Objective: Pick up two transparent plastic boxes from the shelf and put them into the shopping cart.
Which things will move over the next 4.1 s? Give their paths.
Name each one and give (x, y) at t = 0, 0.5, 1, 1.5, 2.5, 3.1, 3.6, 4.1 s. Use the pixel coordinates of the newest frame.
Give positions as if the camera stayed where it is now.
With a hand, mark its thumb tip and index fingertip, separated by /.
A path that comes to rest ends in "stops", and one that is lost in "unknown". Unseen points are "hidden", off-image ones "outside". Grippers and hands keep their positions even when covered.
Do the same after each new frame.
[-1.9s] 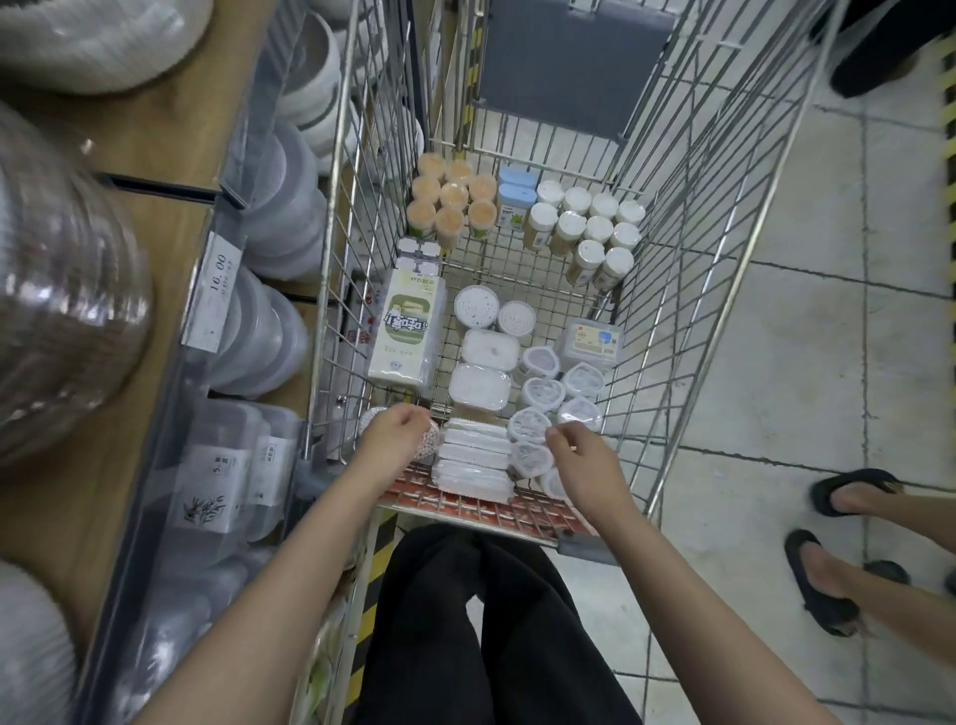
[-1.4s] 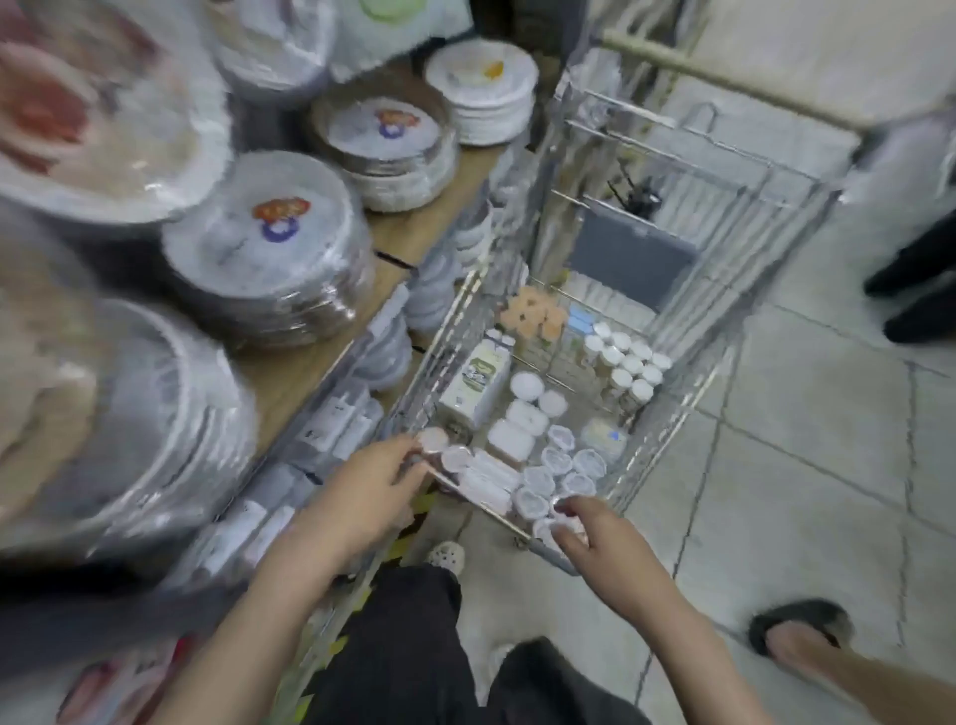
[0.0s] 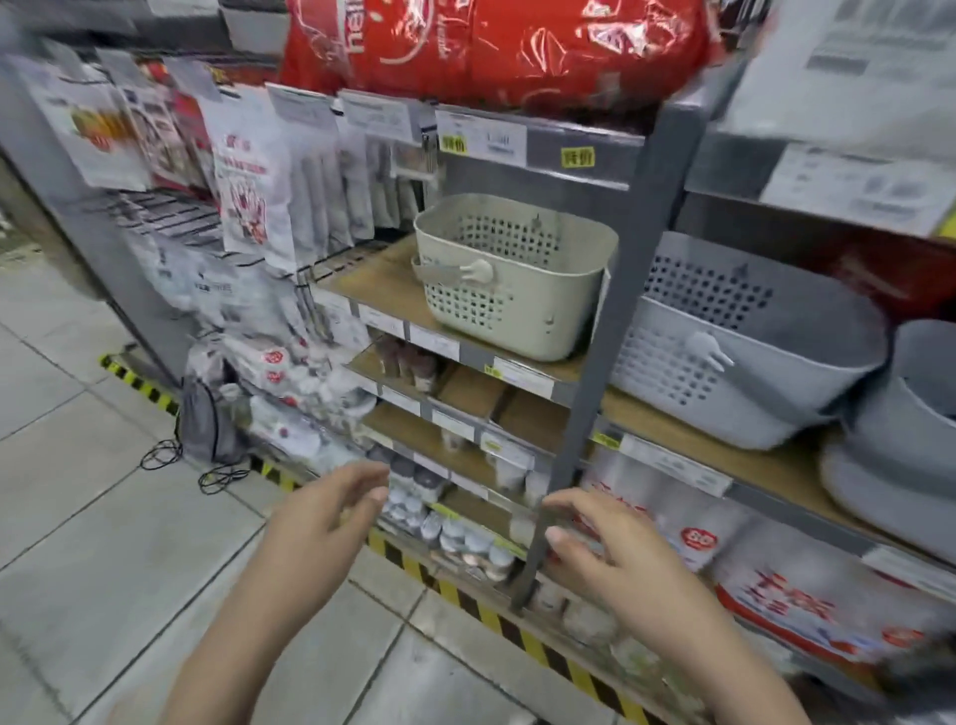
round clear cotton swab jar: hidden hidden hidden (492, 292) (507, 318) (525, 299) (494, 211) (514, 266)
round clear cotton swab jar: hidden hidden (524, 276) (524, 276) (547, 291) (556, 254) (548, 224) (565, 278)
pale green perforated plastic basket: (512, 277) (512, 277) (505, 259) (495, 252) (476, 228) stops
left hand: (389, 475)/(402, 454) (414, 262)/(424, 249) (444, 239)/(448, 257) (431, 265)/(428, 287) (519, 305)/(533, 310) (508, 305)/(532, 292) (495, 235)/(512, 191) (510, 297)/(529, 231)
right hand: (541, 509)/(526, 482) (530, 257)/(527, 242) (526, 250)/(527, 263) (500, 286)/(509, 291) (536, 303)/(560, 290) (549, 266)/(570, 238) (535, 239)/(565, 196) (548, 301)/(598, 251)

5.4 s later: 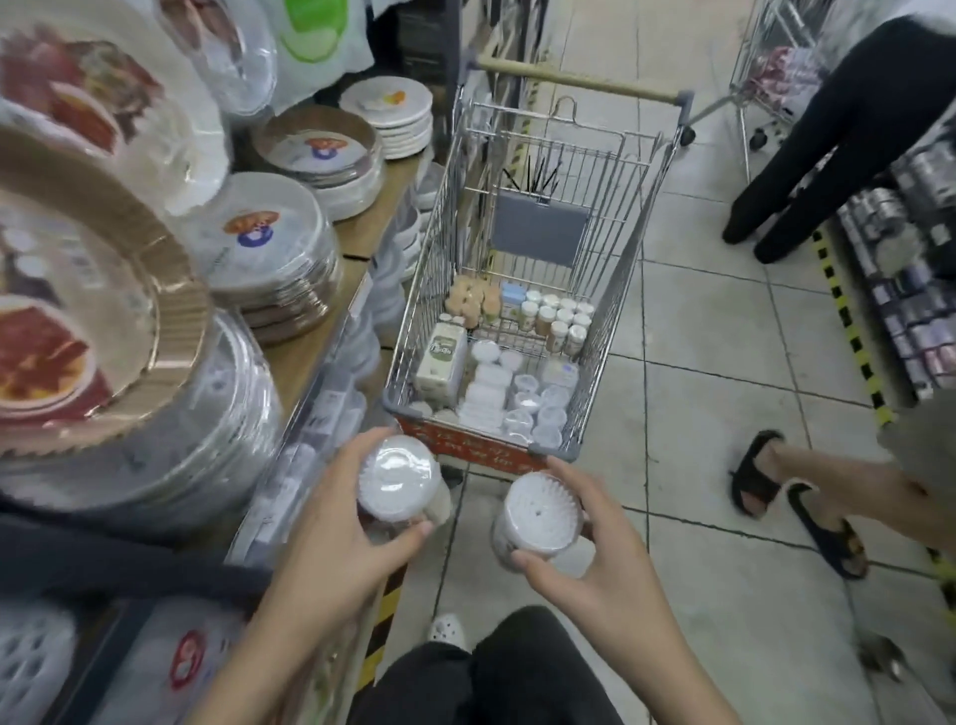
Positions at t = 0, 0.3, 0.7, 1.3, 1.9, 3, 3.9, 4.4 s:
round clear cotton swab jar: (402, 483) (423, 402) (414, 344) (434, 378) (432, 385) (435, 386) (425, 376) hidden
round clear cotton swab jar: (538, 519) (545, 414) (489, 344) (458, 373) (452, 382) (450, 399) stops
left hand: (438, 519)/(407, 433) (448, 429)/(414, 371) (428, 353)/(400, 325) (413, 399)/(423, 370) (418, 413)/(417, 388) (427, 389)/(422, 364) (429, 386)/(432, 388) (451, 344)/(449, 337)
right hand: (512, 556)/(540, 455) (528, 446)/(544, 387) (478, 353)/(495, 332) (441, 384)/(460, 363) (443, 397)/(462, 375) (461, 401)/(458, 395) (467, 380)/(467, 384) (527, 367)/(520, 362)

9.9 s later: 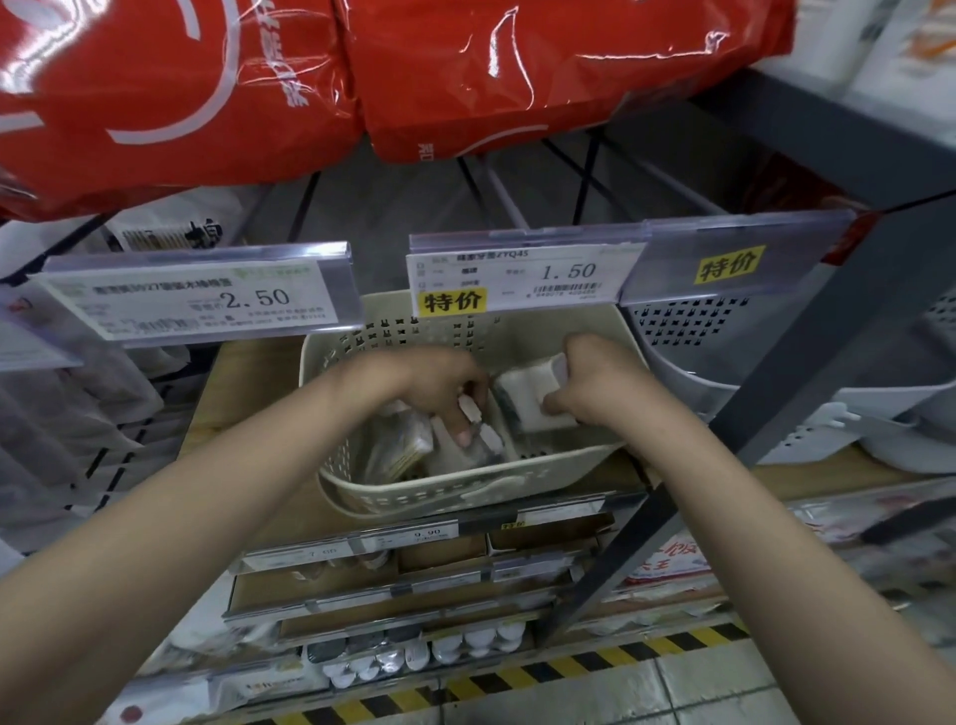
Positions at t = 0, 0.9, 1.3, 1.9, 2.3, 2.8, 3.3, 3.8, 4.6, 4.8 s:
clear rectangular box with white lid: (466, 442) (484, 422) (938, 607) outside outside outside outside outside outside outside
clear rectangular box with white lid: (535, 395) (614, 405) outside outside outside outside outside outside outside outside
left hand: (467, 442)/(479, 408) (496, 448)/(494, 364) (937, 661)/(930, 569) outside outside outside outside outside outside outside
right hand: (545, 404)/(564, 384) (615, 447)/(641, 375) outside outside outside outside outside outside outside outside

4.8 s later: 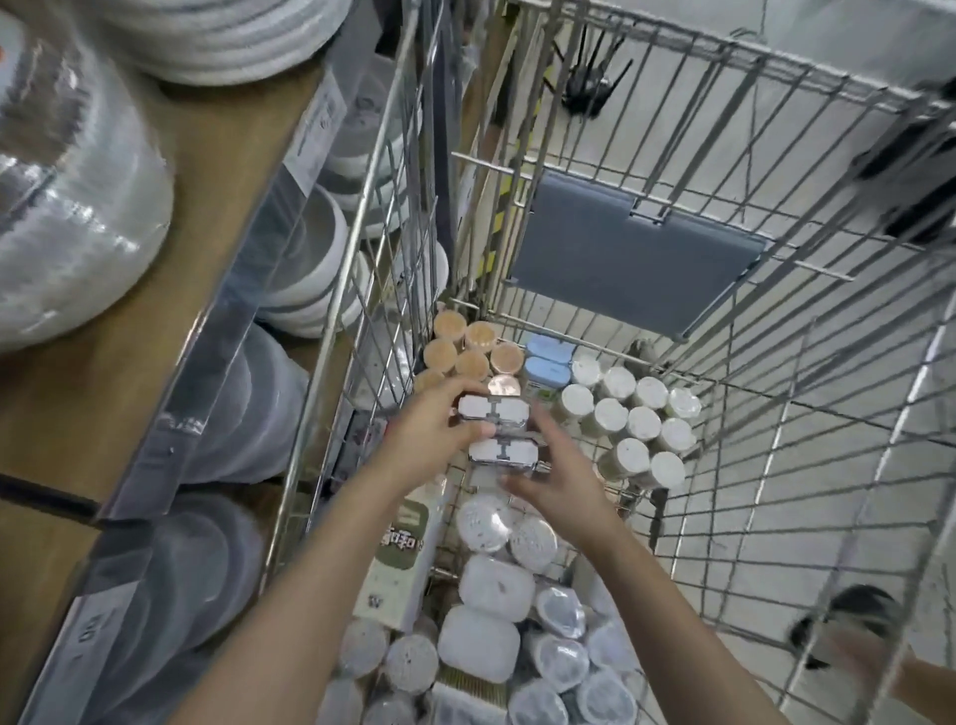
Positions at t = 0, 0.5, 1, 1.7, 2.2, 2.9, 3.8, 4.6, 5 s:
clear rectangular box with white lid: (493, 413) (490, 434) (479, 442) (475, 435) (482, 435) (482, 435) hidden hidden hidden
clear rectangular box with white lid: (505, 453) (490, 463) (473, 464) (473, 460) (477, 460) (477, 460) hidden hidden hidden
left hand: (493, 429)/(494, 395) (485, 434)/(488, 397) (458, 434)/(473, 403) (444, 420)/(453, 395) (451, 433)/(462, 414) outside unknown
right hand: (500, 480)/(524, 396) (482, 489)/(495, 432) (472, 467)/(485, 434) (481, 444)/(495, 424) (547, 469)/(556, 445) outside unknown

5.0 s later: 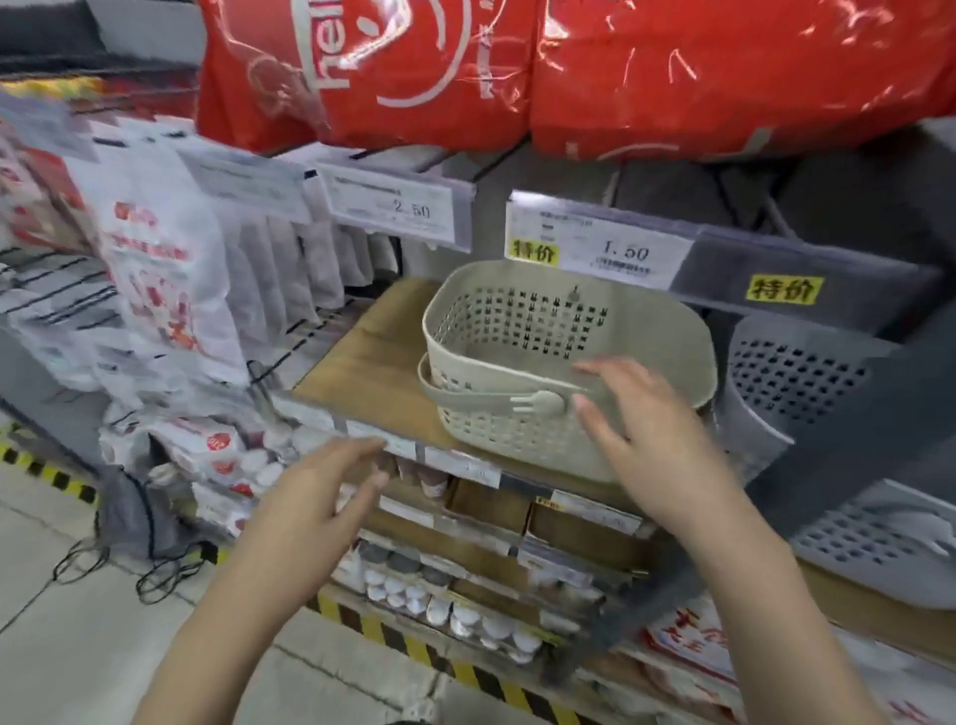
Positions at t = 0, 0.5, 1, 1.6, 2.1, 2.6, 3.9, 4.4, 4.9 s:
flat clear packs of cotton swabs: hidden (481, 367) (496, 388) (480, 374) (569, 329) (584, 405) hidden hidden outside
pale green perforated plastic basket: (565, 371) (561, 371) (555, 367) (550, 367) (528, 356) (519, 334) hidden hidden hidden
left hand: (384, 471)/(394, 436) (472, 379)/(456, 407) (474, 388)/(444, 425) (488, 423)/(452, 430) (496, 370)/(463, 388) (518, 379)/(532, 366) unknown
right hand: (576, 391)/(567, 361) (544, 426)/(537, 443) (509, 382)/(532, 404) (486, 380)/(500, 384) (594, 372)/(603, 331) (587, 495)/(638, 448) unknown

